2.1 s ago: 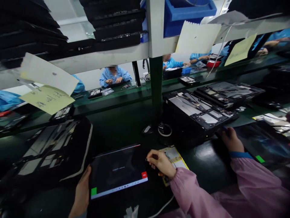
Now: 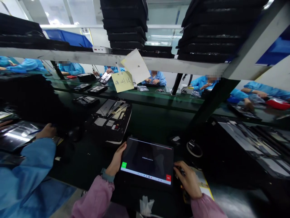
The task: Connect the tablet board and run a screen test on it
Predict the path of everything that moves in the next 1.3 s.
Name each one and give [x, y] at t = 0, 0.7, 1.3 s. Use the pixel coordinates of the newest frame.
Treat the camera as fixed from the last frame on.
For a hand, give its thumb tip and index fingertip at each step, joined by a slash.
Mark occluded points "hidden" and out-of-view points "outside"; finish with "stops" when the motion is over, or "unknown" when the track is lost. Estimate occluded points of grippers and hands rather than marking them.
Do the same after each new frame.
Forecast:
right hand: [175, 167]/[174, 167] [180, 167]/[180, 160] [135, 183]/[131, 172]

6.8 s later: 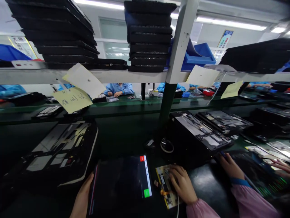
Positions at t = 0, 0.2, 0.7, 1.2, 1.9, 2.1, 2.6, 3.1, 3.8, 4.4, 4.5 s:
black tablet screen assembly: [121, 183] [121, 184] [121, 185] [123, 186] [127, 188] stops
yellow-edged battery with test board: [169, 185] [169, 185] [169, 185] [169, 185] [172, 183] [173, 186] [177, 185] [179, 184] [182, 185] [178, 186] [179, 185]
white cable: [178, 207] [178, 206] [178, 208] [177, 211] outside stops
right hand: [171, 175]/[168, 171] [171, 175]/[168, 171] [172, 175]/[168, 171] [171, 174]/[169, 170] [181, 209]/[172, 200] [177, 215]/[170, 202] [174, 207]/[168, 202] [174, 209]/[167, 202] [171, 187]/[169, 185] [164, 182]/[159, 176] [167, 183]/[162, 176]

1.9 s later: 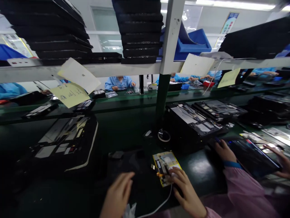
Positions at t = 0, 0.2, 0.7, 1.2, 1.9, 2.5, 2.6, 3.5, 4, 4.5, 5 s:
black tablet screen assembly: [128, 171] [128, 171] [128, 171] [128, 171] [128, 171] [128, 171] [128, 171] [123, 186] [123, 172] [116, 176] [118, 139]
yellow-edged battery with test board: [168, 167] [168, 168] [171, 167] [172, 165] [173, 165] [169, 166] [169, 164] [115, 197] [115, 197] [115, 197] hidden
left hand: [130, 182]/[134, 173] [161, 195]/[168, 192] [161, 183]/[164, 183] [161, 184]/[165, 178] [156, 168]/[156, 166] [154, 167]/[156, 164] [151, 167]/[152, 159] [81, 198]/[89, 192] [97, 179]/[105, 168] [92, 179]/[98, 170] [99, 173]/[111, 166]
right hand: [175, 187]/[168, 180] [171, 192]/[166, 182] [169, 185]/[163, 182] [168, 187]/[163, 181] [167, 169]/[165, 169] [161, 166]/[157, 161] [163, 167]/[159, 161] [153, 166]/[151, 160] [149, 169]/[144, 158] [128, 189]/[122, 167] [138, 142]/[123, 134]

